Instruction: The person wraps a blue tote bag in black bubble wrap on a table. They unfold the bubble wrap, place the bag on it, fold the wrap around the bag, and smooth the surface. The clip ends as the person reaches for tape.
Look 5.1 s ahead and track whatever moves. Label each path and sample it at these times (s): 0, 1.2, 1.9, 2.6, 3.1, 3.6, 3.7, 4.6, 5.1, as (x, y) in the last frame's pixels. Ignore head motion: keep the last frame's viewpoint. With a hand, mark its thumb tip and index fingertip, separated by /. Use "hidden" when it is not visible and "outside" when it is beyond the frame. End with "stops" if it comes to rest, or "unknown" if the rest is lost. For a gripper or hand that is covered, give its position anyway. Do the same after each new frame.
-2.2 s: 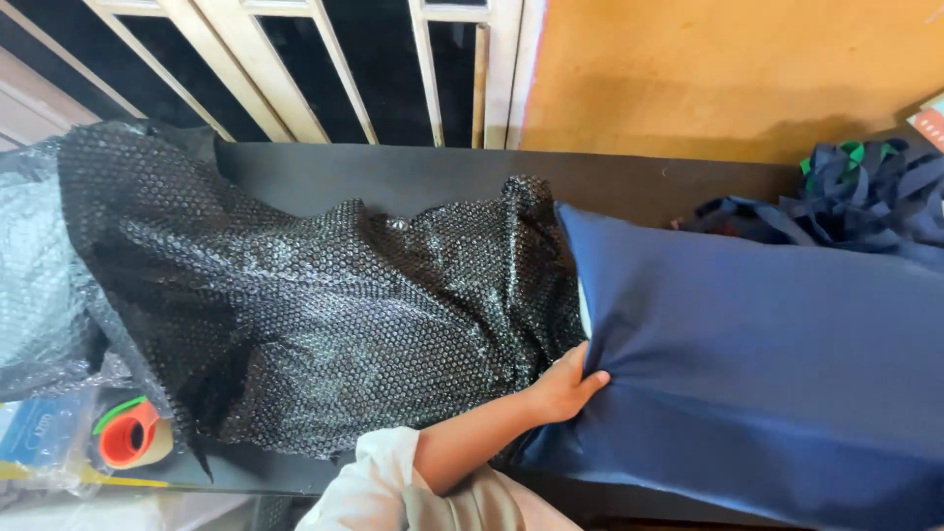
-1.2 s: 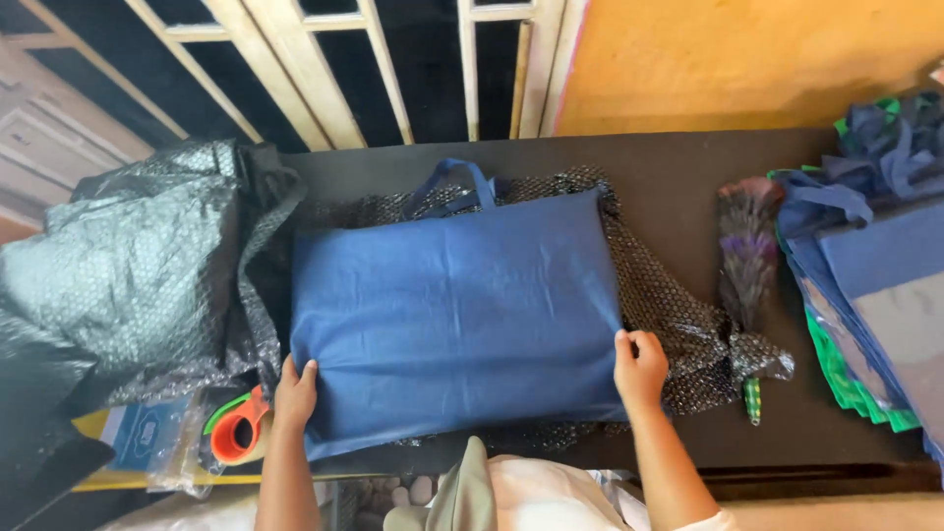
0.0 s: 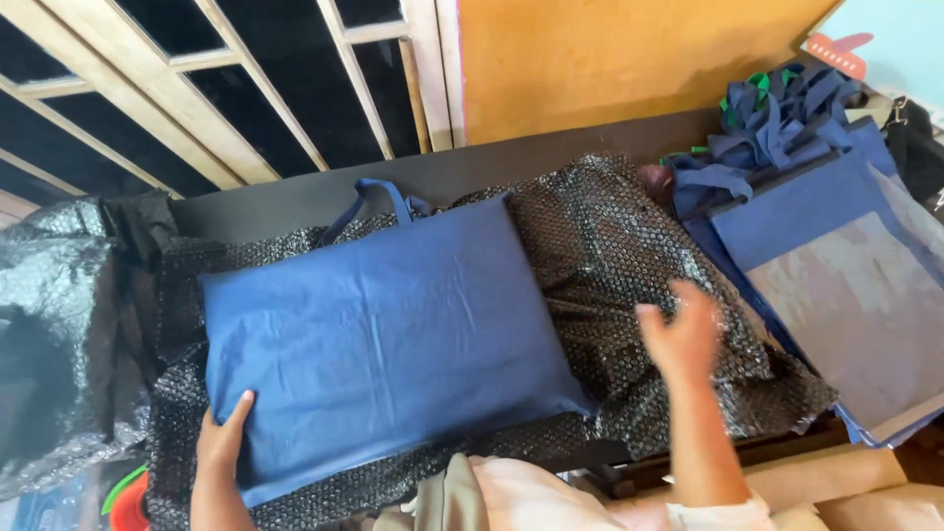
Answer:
filled blue tote bag: (383, 342) (446, 329) (495, 324) (491, 328) (481, 328) (493, 323) stops
black bubble wrap sheet: (605, 288) (205, 389) (205, 389) (205, 389) (212, 387) (222, 387) (223, 388) (192, 394) (279, 387)
left hand: (250, 395)/(215, 405) (290, 401)/(265, 394) (301, 441)/(284, 415) (310, 507)/(282, 450) (287, 495)/(299, 467) (164, 458)/(152, 450) (161, 457)/(159, 451) (134, 456)/(139, 440) (322, 430)/(314, 392)
right hand: (643, 311)/(671, 286) (560, 330)/(592, 310) (607, 331)/(619, 329) (324, 418)/(320, 410) (309, 415)/(308, 413) (282, 465)/(283, 399) (255, 491)/(241, 425) (244, 447)/(255, 421) (273, 313)/(277, 291)

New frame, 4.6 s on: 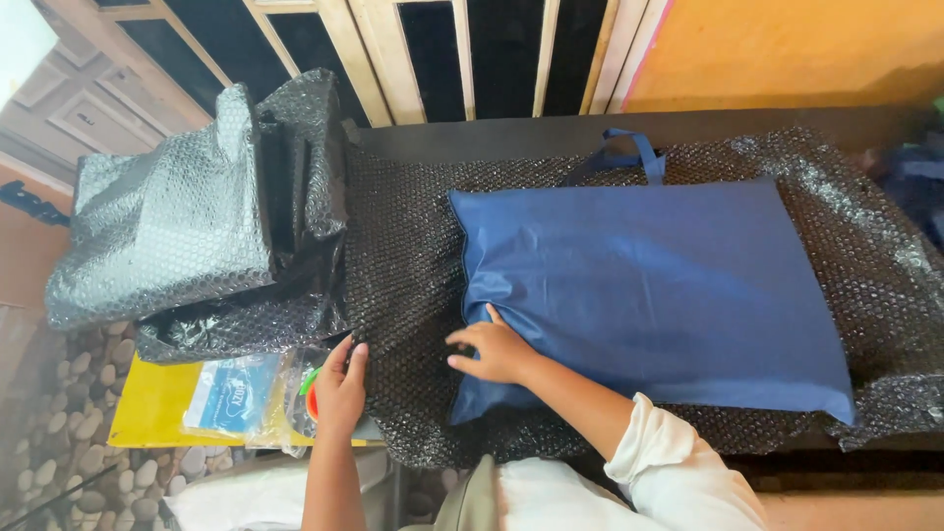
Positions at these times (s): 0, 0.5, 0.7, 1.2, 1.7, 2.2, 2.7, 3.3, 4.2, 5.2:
black bubble wrap sheet: (410, 302) (499, 309) (509, 286) (516, 303) (506, 303) (524, 299) (526, 269) (516, 261) (536, 264) (883, 270)
left hand: (361, 348)/(358, 335) (554, 353)/(543, 318) (570, 371)/(559, 328) (543, 464)/(535, 431) (583, 412)/(569, 384) (581, 389)/(557, 329) (504, 290)/(496, 297) (465, 184)/(447, 177) (581, 405)/(567, 321) (596, 393)/(575, 322)
right hand: (451, 361)/(453, 340) (486, 241)/(489, 222) (544, 240)/(553, 221) (542, 248)/(535, 223) (536, 253)/(536, 224) (516, 264)/(526, 221) (521, 345)/(534, 279) (551, 357)/(561, 295) (708, 289)/(712, 262) (922, 289)/outside

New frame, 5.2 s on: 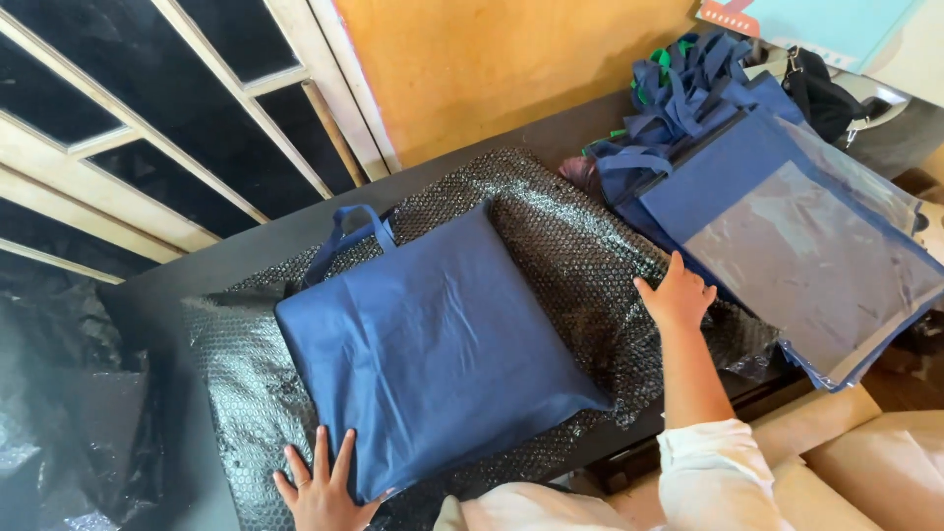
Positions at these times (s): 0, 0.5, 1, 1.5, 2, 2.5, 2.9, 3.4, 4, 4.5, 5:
black bubble wrap sheet: (575, 288) (500, 302) (537, 321) (516, 317) (442, 350) (414, 384) (411, 369) (400, 359) (392, 358) stops
left hand: (397, 489)/(348, 430) (395, 491)/(349, 432) (397, 488)/(350, 428) (388, 483)/(344, 431) (383, 440)/(350, 406) (347, 425)/(346, 423) (326, 443)/(329, 456) (327, 446)/(322, 460) (322, 448)/(306, 445) (342, 422)/(335, 437) (349, 474)/(321, 431)
right hand: (635, 279)/(675, 253) (473, 443)/(460, 376) (605, 242)/(599, 242) (511, 223)/(508, 205) (274, 410)/(266, 378) (478, 275)/(481, 259) (469, 209)/(475, 198) (475, 183)/(480, 190) (385, 262)/(381, 263) (308, 294)/(312, 262) (431, 216)/(441, 208)

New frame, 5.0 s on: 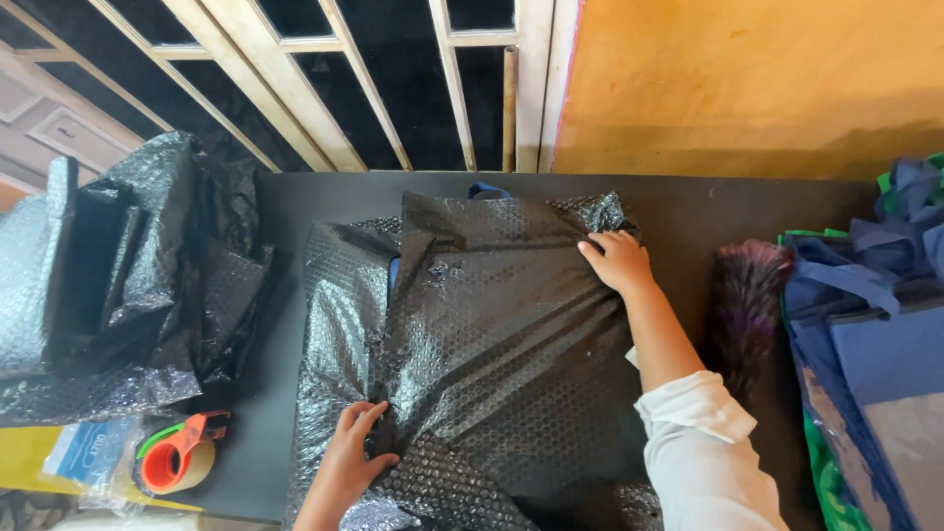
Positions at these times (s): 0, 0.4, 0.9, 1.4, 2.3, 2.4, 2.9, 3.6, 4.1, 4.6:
black bubble wrap sheet: (479, 361) (475, 366) (472, 379) (475, 382) (454, 405) (453, 401) (458, 387) (471, 392) (466, 379) (470, 381)
left hand: (395, 456)/(386, 402) (404, 470)/(387, 400) (400, 474)/(386, 400) (409, 470)/(393, 398) (371, 499)/(397, 472) (373, 498)/(397, 471) (381, 486)/(398, 463) (375, 479)/(394, 453) stops
right hand: (579, 241)/(589, 234) (551, 234)/(555, 239) (474, 341)/(469, 304) outside/(396, 516) outside outside outside/(705, 499) outside/(701, 521) (673, 490)/(672, 511) (662, 489)/(666, 472)

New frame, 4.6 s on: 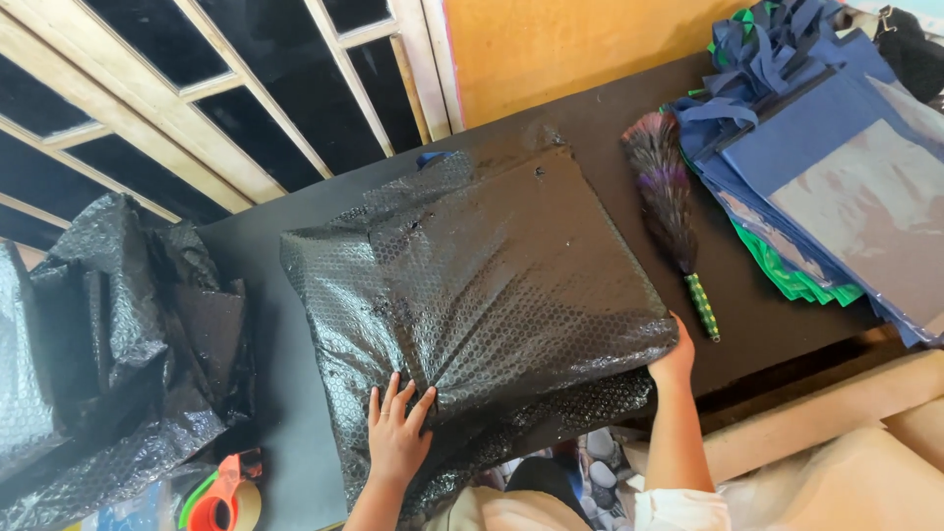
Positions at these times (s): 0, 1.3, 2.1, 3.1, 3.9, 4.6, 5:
black bubble wrap sheet: (472, 310) (473, 323) (473, 316) (480, 309) (479, 293) (479, 289) (473, 303)
left hand: (426, 428)/(433, 391) (433, 448)/(437, 402) (419, 390)/(392, 340) (416, 357)/(398, 341) stops
right hand: (658, 326)/(656, 313) (690, 386)/(689, 372) (434, 364)/(422, 342) (413, 344)/(409, 314) (379, 236)/(376, 226) (361, 305)/(353, 269) (418, 414)/(389, 354)

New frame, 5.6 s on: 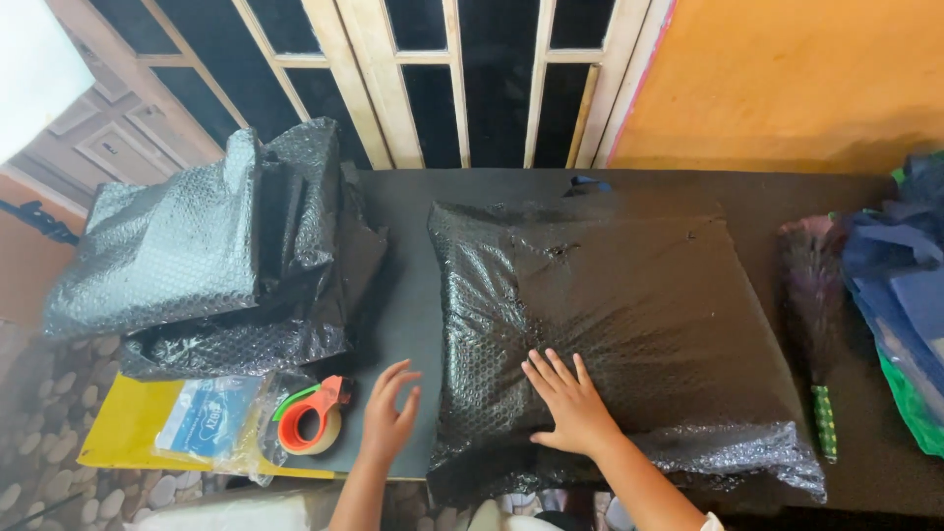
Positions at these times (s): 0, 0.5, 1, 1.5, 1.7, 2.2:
orange tape dispenser with tape roll: (310, 420) (311, 417) (327, 422) (454, 453) (485, 460) (515, 481)
left hand: (414, 388)/(420, 377) (344, 442)/(312, 418) (342, 448)/(328, 460) (446, 502)/(448, 466) (475, 512)/(483, 477) outside/(511, 490)
right hand: (531, 439)/(523, 363) (516, 422)/(530, 356) (523, 418)/(524, 379) (501, 450)/(487, 404) (547, 451)/(526, 397) (600, 447)/(557, 370)

